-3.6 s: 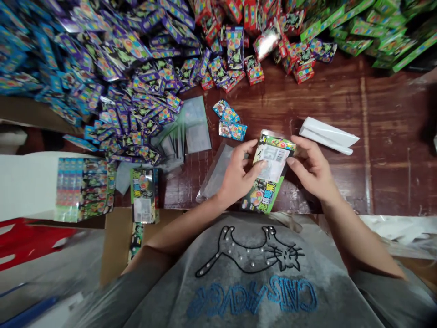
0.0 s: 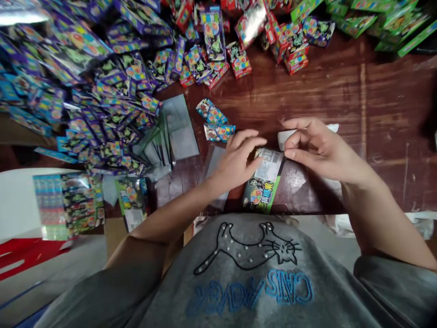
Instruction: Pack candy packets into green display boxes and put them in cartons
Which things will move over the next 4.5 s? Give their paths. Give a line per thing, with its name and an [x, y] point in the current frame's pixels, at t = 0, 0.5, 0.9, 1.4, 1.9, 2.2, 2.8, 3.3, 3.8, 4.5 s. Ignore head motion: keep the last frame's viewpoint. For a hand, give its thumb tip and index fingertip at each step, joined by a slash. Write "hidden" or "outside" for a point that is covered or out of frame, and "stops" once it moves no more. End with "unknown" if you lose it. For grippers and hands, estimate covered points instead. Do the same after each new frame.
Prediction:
green and black display box: [264, 179] [260, 193] [257, 194] [234, 154] [249, 183] [244, 190] [245, 198] [249, 201] [248, 205] hidden
clear plastic sleeve: [216, 173] [216, 173] [216, 173] [216, 173] [216, 173] [216, 173] [216, 173] [216, 173] [216, 173] [224, 179]
left hand: [260, 158]/[268, 145] [256, 170]/[266, 172] [252, 174]/[257, 165] [197, 168]/[181, 135] [232, 183]/[220, 162] [229, 189]/[223, 167] [230, 177]/[231, 178] [237, 189]/[236, 186] [236, 192]/[238, 189] [109, 202]/[99, 189]
right hand: [283, 157]/[281, 130] [268, 177]/[259, 140] [265, 175]/[255, 142] [279, 182]/[309, 142] [244, 172]/[275, 144] [243, 176]/[267, 134] [246, 180]/[261, 138] [260, 183]/[259, 156] [245, 193]/[244, 183] [221, 215]/[203, 185]

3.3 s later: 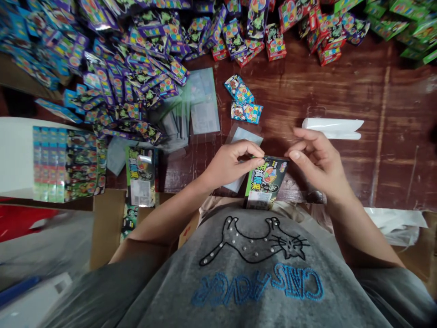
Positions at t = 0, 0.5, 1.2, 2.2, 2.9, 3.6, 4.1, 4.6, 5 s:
green and black display box: [267, 181] [259, 189] hidden hidden hidden hidden hidden hidden hidden
green and black display box: [141, 177] [141, 177] [143, 176] [240, 157] [236, 149] stops
blue candy packet: [247, 112] [247, 112] [247, 112] [247, 112] [247, 112] [244, 113] [276, 140] [283, 150] [282, 153]
purple candy packet: hidden hidden hidden hidden hidden hidden hidden [250, 146] [305, 173]
left hand: [265, 162]/[262, 160] [264, 164]/[264, 163] [120, 165]/[107, 151] [244, 165]/[248, 157] [231, 151]/[232, 149] [155, 136]/[159, 127] [163, 132]/[172, 134] [229, 154]/[245, 149] [308, 167]/[308, 166]
right hand: [293, 154]/[294, 130] [275, 165]/[274, 155] [233, 195]/[220, 161] [243, 144]/[238, 126] unknown

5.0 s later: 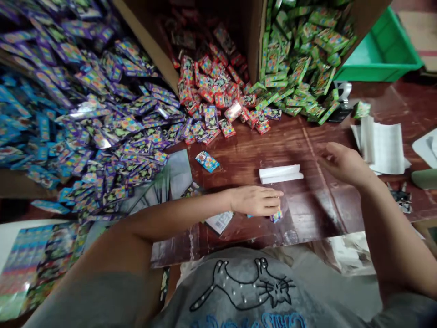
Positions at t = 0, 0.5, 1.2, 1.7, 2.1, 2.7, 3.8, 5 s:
purple candy packet: [275, 215] [271, 202] [271, 202] [271, 202] [271, 202] [271, 202] [267, 205] [250, 219]
red candy packet: hidden [265, 126] hidden hidden [299, 206] [289, 208] hidden [261, 220]
green candy packet: hidden hidden [327, 162] [309, 191] [312, 203] [306, 214] stops
left hand: [272, 211]/[273, 209] [264, 123]/[268, 124] [269, 128]/[273, 125] [277, 129]/[272, 128] [285, 198]/[304, 195] [231, 224]/[250, 205] [223, 240]/[223, 206] [231, 236]/[232, 206]
right hand: [314, 158]/[311, 151] [276, 111]/[271, 106] [321, 170]/[319, 145] [310, 206]/[317, 175] [313, 217]/[309, 188] [294, 230]/[284, 194] [257, 226]/[250, 196] [253, 235]/[242, 210]

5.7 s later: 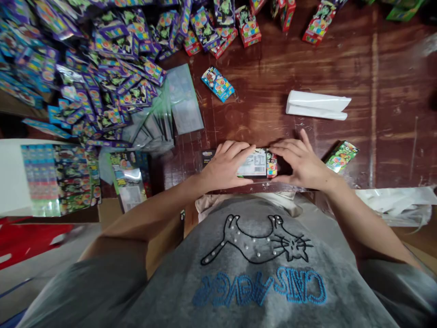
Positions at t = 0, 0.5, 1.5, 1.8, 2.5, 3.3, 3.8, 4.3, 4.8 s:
green and black display box: [239, 162] [244, 158] [243, 150] [246, 151] [259, 153] [255, 165] [261, 164] [265, 153] [265, 153]
folded white sticker sheet: [318, 105] [318, 105] [318, 105] [318, 105] [318, 105] [318, 105] [318, 105] [316, 97] [311, 91]
green candy packet: [341, 157] [341, 157] [295, 128] [280, 150] hidden hidden hidden hidden hidden
left hand: [250, 179]/[255, 147] [254, 175]/[259, 142] [256, 167]/[259, 131] [257, 167]/[258, 128] [257, 139]/[252, 112] [253, 134]/[253, 135] [264, 138]/[261, 139] [287, 104]/[288, 83] [312, 65]/[301, 76]
right hand: [275, 181]/[271, 147] [284, 188]/[304, 141] [288, 154]/[286, 123] [282, 163]/[271, 132] [281, 135]/[281, 116] [268, 136]/[269, 137] [298, 117]/[293, 116] [322, 82]/[314, 76] [313, 57]/[308, 61]

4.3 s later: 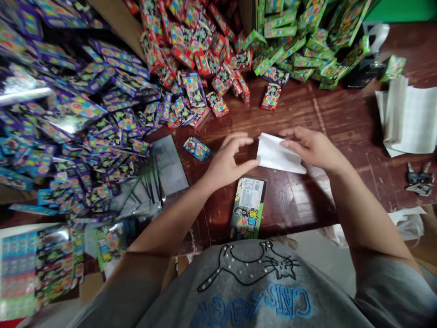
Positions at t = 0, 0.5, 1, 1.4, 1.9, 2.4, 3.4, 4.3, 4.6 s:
green and black display box: [248, 208] [248, 208] [248, 208] [246, 210] [243, 225] [240, 232] [248, 209] [235, 232] [235, 233]
folded white sticker sheet: [280, 154] [272, 158] [269, 160] stops
left hand: [257, 165]/[255, 148] [268, 141]/[264, 143] [260, 152]/[255, 143] [241, 190]/[240, 183] [240, 207]/[243, 203] [240, 210]/[241, 203] [232, 228]/[225, 211] [229, 210]/[229, 208] [228, 208]/[229, 208]
right hand: [280, 147]/[275, 139] [266, 141]/[265, 137] [305, 125]/[303, 125] [266, 188]/[263, 153] [257, 212]/[252, 171] [245, 210]/[237, 176] [266, 198]/[294, 168] [246, 217]/[257, 178] [242, 212]/[255, 169]

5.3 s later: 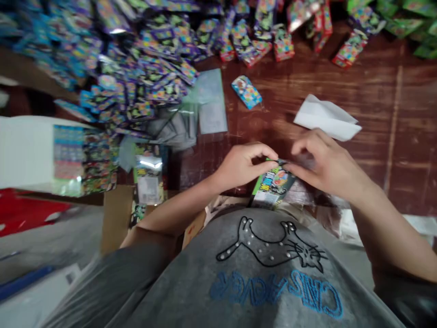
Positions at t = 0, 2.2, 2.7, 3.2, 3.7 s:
white sticker sheet: hidden outside outside [409, 149] [367, 145]
left hand: [277, 164]/[278, 162] [251, 141]/[256, 128] [420, 150]/outside [425, 138]/[424, 133] [395, 104]/[364, 116]
right hand: [288, 167]/[289, 158] outside outside outside [421, 122]/[401, 135]

